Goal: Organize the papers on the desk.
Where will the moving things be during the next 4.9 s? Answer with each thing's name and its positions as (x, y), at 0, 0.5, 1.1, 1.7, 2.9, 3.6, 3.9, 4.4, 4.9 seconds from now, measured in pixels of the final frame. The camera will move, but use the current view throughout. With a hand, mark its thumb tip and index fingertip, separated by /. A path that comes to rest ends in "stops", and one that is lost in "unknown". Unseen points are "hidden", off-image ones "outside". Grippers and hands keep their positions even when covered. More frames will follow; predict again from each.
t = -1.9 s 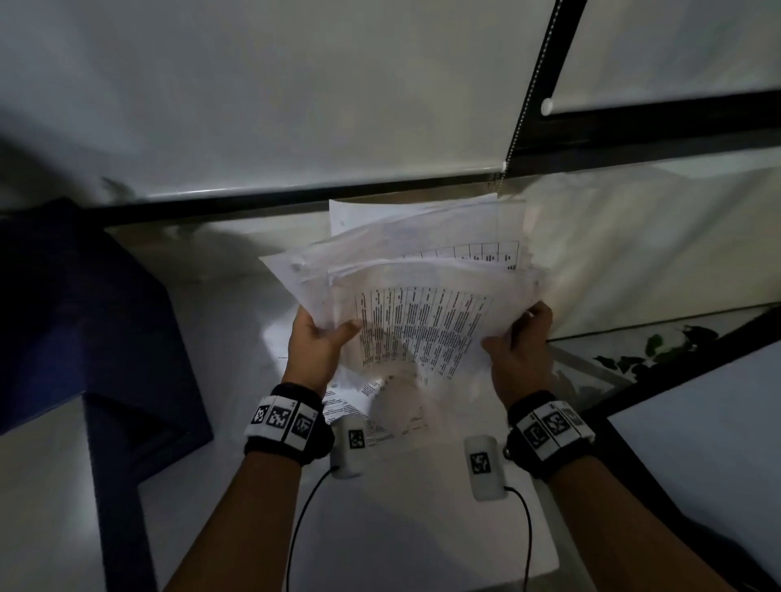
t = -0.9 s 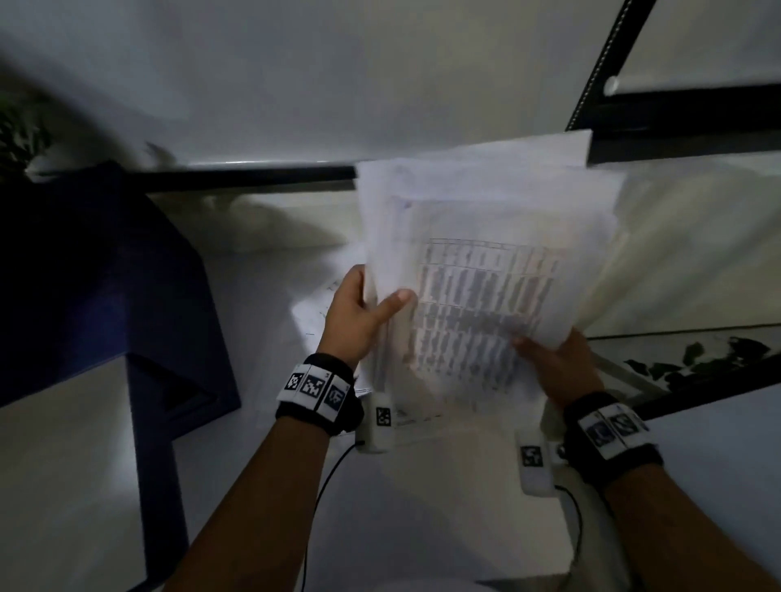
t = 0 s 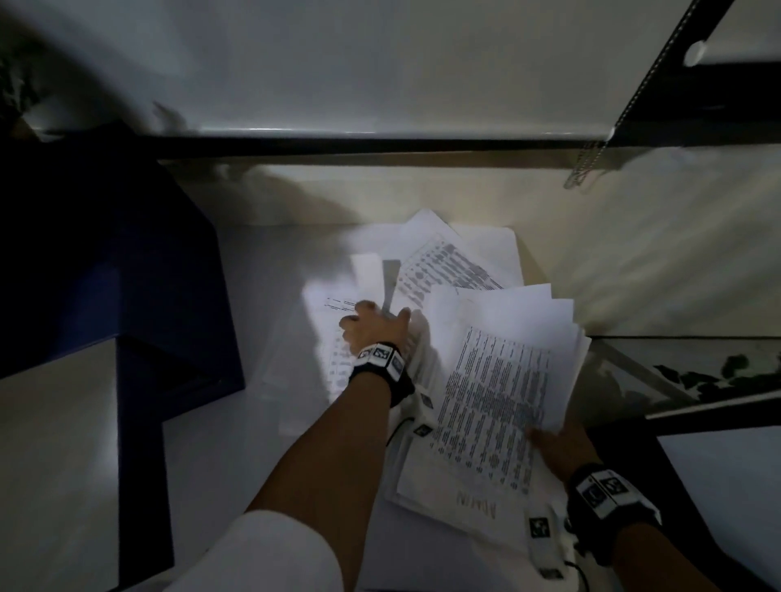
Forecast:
thick stack of printed papers: (491, 403) (492, 408) (485, 405) (521, 416) (484, 413) (483, 417) (480, 417) (472, 446) (476, 406)
bunch of loose printed sheets: (439, 266) (454, 264) (390, 192) (417, 403) hidden hidden hidden hidden hidden
bunch of printed sheets marked Admin: (323, 348) (323, 348) (323, 348) (323, 348) (366, 353) (364, 337) (366, 329) (444, 244) (489, 439)
left hand: (409, 312)/(368, 310) (428, 303)/(403, 293) (376, 214)/(366, 204) (379, 339)/(360, 322) (344, 358)/(308, 348) (358, 350)/(356, 367) (370, 348)/(347, 357) (376, 240)/(355, 232) (428, 381)/(406, 349)
right hand: (520, 426)/(530, 413) (524, 427)/(530, 414) (526, 429)/(533, 420) (523, 425)/(533, 408) (512, 429)/(536, 402) (510, 428)/(535, 399) (509, 428)/(535, 400) (503, 428)/(528, 402) (514, 423)/(527, 400)

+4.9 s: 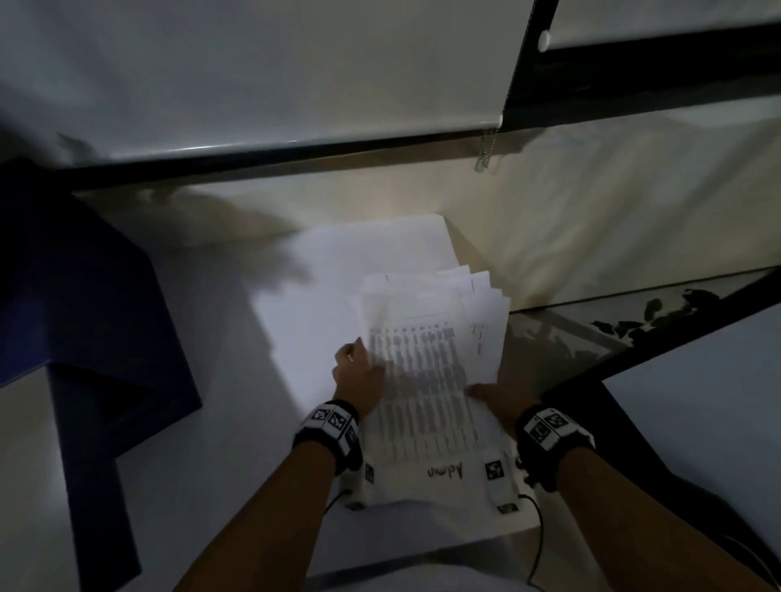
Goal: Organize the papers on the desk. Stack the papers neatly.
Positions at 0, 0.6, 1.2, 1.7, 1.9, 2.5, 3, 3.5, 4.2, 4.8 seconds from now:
thick stack of printed papers: (427, 378) (367, 242) (347, 265) (356, 269) (359, 275) (354, 264) (357, 279) (353, 278) (357, 287) (360, 293)
left hand: (380, 363)/(357, 339) (309, 277)/(302, 266) (279, 305)/(253, 253) (282, 293)/(266, 258) (283, 265)/(256, 229) (242, 185)/(249, 207) (254, 197)/(233, 208) (244, 194)/(245, 214) (237, 223)/(243, 220) (197, 189)/(244, 220)
right hand: (460, 385)/(471, 364) (435, 282)/(445, 253) (415, 283)/(437, 245) (415, 281)/(437, 246) (423, 279)/(450, 235) (416, 207)/(452, 191) (435, 183)/(440, 216) (427, 190)/(435, 209) (442, 198)/(439, 203) (407, 264)/(423, 222)

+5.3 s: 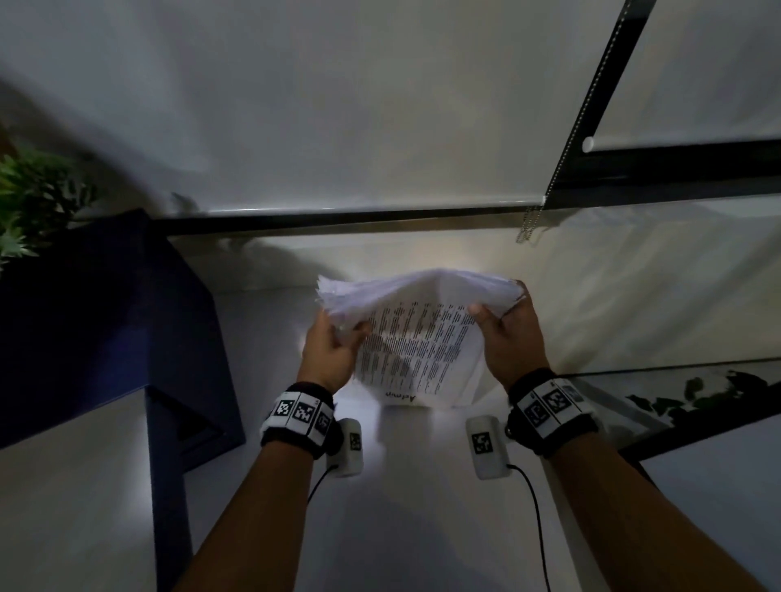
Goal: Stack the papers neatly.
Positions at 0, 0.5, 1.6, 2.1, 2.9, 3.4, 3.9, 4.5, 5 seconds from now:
thick stack of printed papers: (419, 338) (415, 331) (421, 327) (428, 333) (426, 332) (424, 328) stops
left hand: (369, 322)/(355, 306) (360, 341)/(343, 306) (356, 303)/(345, 286) (326, 275)/(349, 268) (348, 278)/(349, 274) (368, 308)/(337, 273) (370, 309)/(355, 294) (360, 318)/(355, 316) (364, 327)/(342, 291)
right hand: (474, 305)/(484, 289) (465, 338)/(489, 303) (471, 331)/(500, 294) (489, 298)/(504, 280) (504, 268)/(495, 278) (481, 289)/(505, 265) (467, 318)/(479, 293) (467, 337)/(490, 312) (477, 331)/(503, 301)

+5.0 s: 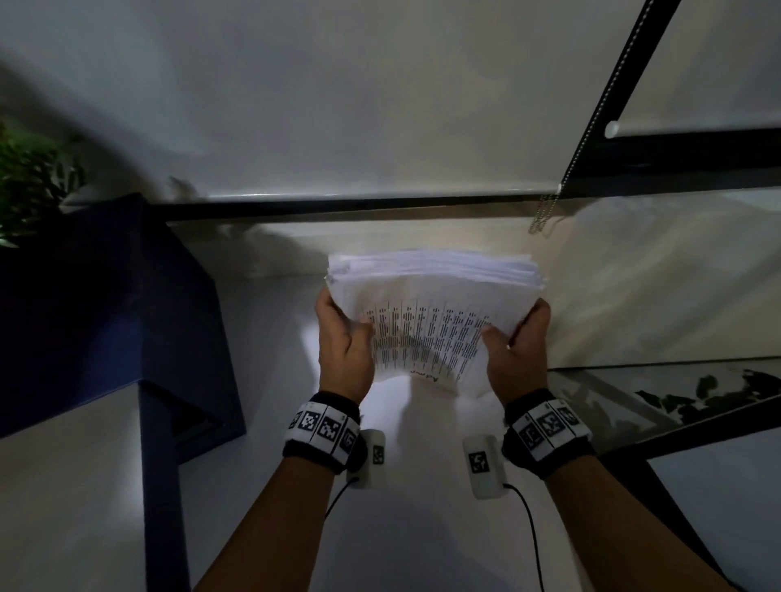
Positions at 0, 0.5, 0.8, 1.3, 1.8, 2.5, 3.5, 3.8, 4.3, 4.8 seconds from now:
thick stack of printed papers: (431, 320) (433, 313) (433, 320) (433, 331) (433, 330) (434, 338) (424, 318) stops
left hand: (366, 323)/(344, 284) (377, 300)/(363, 281) (365, 304)/(356, 283) (354, 264)/(348, 271) (355, 273)/(352, 266) (341, 252)/(349, 262) (369, 308)/(353, 286) (371, 338)/(360, 309) (368, 355)/(360, 305) (374, 329)/(354, 292)
right hand: (485, 329)/(513, 297) (482, 315)/(509, 287) (487, 316)/(511, 278) (506, 275)/(524, 262) (515, 255)/(516, 267) (522, 252)/(517, 282) (476, 324)/(496, 294) (471, 339)/(499, 310) (474, 355)/(496, 320) (479, 344)/(498, 313)

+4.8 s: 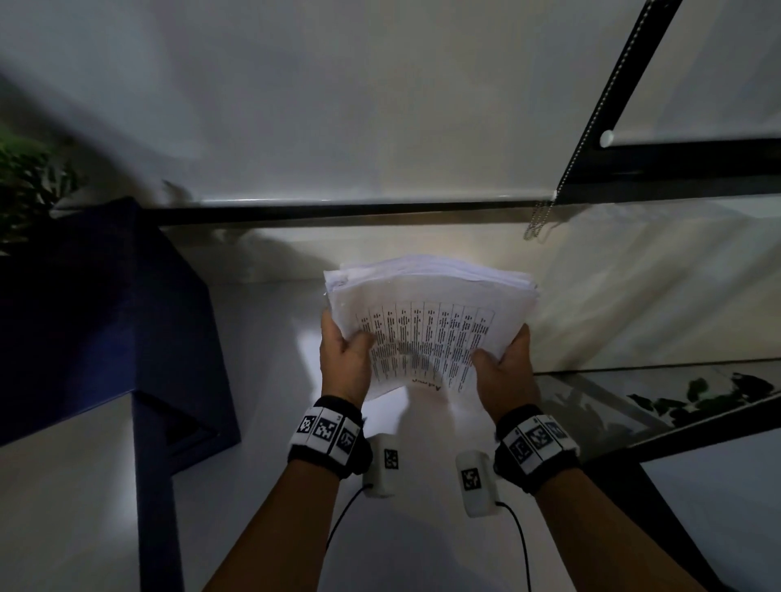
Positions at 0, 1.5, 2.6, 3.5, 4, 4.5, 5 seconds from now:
thick stack of printed papers: (427, 325) (430, 330) (420, 340) (420, 341) (419, 335) (422, 328) (421, 324)
left hand: (372, 336)/(353, 298) (365, 269)/(353, 274) (339, 265)/(339, 282) (361, 345)/(341, 289) (367, 350)/(353, 324) (376, 372)/(364, 345) (374, 384)/(370, 368)
right hand: (478, 350)/(496, 319) (509, 270)/(512, 281) (501, 268)/(500, 284) (469, 355)/(501, 304) (457, 354)/(467, 346) (450, 357)/(460, 342) (450, 363)/(454, 356)

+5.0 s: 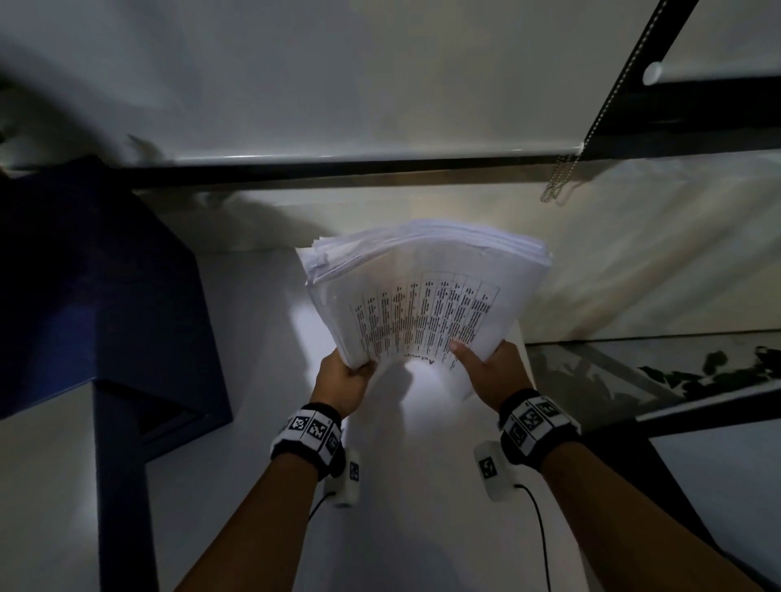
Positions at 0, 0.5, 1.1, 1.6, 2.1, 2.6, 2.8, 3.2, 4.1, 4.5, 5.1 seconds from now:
thick stack of printed papers: (423, 299) (430, 296) (426, 314) (419, 310) (411, 323) (415, 317) (413, 317) (414, 314) (434, 342) (459, 379) (468, 434)
left hand: (372, 363)/(368, 346) (375, 365)/(372, 348) (361, 328)/(335, 266) (349, 309)/(333, 267) (317, 237)/(305, 244) (323, 240)/(312, 235) (329, 241)/(311, 232) (359, 301)/(313, 256) (368, 365)/(355, 366) (380, 409)/(375, 392) (353, 412)/(361, 383)
right hand: (454, 342)/(459, 334) (454, 349)/(460, 337) (470, 329)/(497, 289) (466, 316)/(487, 282) (506, 230)/(506, 247) (502, 228)/(505, 247) (494, 227)/(504, 243) (463, 316)/(511, 254) (484, 348)/(499, 316) (510, 415)/(537, 374) (522, 427)/(560, 397)

